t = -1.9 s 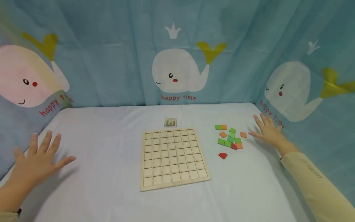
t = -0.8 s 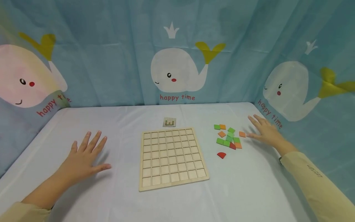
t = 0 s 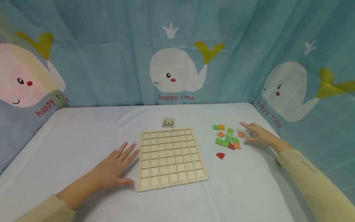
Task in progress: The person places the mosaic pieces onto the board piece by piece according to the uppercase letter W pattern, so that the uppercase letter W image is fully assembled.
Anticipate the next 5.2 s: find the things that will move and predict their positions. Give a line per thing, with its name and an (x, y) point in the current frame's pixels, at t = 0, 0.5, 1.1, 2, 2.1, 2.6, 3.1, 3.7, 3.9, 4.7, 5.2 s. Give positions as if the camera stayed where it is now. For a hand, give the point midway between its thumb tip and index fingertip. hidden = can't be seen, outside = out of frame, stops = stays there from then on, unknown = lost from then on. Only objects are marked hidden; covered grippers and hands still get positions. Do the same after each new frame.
left hand: (133, 168) (140, 174) (141, 172) unknown
right hand: (240, 133) (239, 135) (238, 136) (239, 137) (239, 137) (239, 137) (233, 133) (229, 132) (229, 132) (230, 134) (228, 132)

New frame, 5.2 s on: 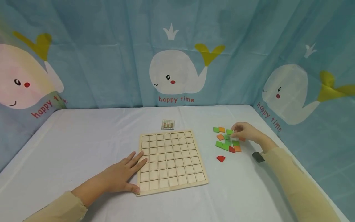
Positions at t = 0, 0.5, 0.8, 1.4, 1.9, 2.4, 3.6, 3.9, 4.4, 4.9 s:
green square mosaic tile: (230, 132) (224, 133) (219, 134) (211, 135) (203, 138) (197, 143) (185, 145) stops
right hand: (228, 134) (223, 136) (218, 137) (211, 138) (202, 141) (196, 145) (184, 148) stops

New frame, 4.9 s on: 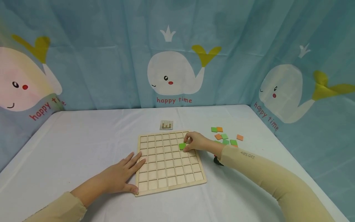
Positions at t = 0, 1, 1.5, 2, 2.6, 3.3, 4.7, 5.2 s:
right hand: (180, 148) (203, 131) (215, 125) (218, 125) (218, 130) (218, 132) (221, 127) (213, 131)

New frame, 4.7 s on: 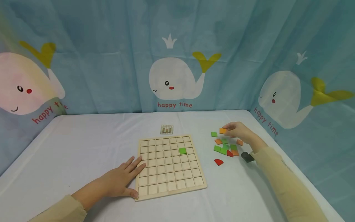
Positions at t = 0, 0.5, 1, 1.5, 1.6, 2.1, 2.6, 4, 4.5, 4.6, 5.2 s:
orange square mosaic tile: (222, 131) (215, 134) (207, 138) (201, 142) (200, 143) (195, 150) (190, 156) (185, 157) stops
right hand: (221, 132) (213, 135) (205, 139) (198, 144) (198, 145) (193, 151) (187, 157) (182, 160) (182, 160) (182, 160) (189, 150)

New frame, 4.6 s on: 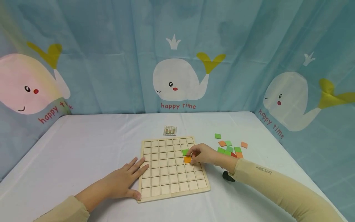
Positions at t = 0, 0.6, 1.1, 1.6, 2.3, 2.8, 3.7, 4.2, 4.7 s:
right hand: (185, 161) (192, 152) (203, 141) (215, 136) (225, 137) (231, 138) (235, 140) (240, 142) (241, 144)

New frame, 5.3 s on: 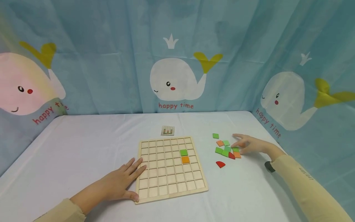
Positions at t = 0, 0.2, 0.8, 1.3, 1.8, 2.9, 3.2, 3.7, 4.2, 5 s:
green square mosaic tile: (236, 149) (236, 149) (236, 149) (235, 149) (238, 143) (222, 149) (216, 150) (209, 155) (199, 159) (189, 166)
right hand: (233, 151) (232, 151) (233, 150) (234, 150) (236, 145) (221, 150) (216, 153) (208, 158) (198, 162) (187, 167)

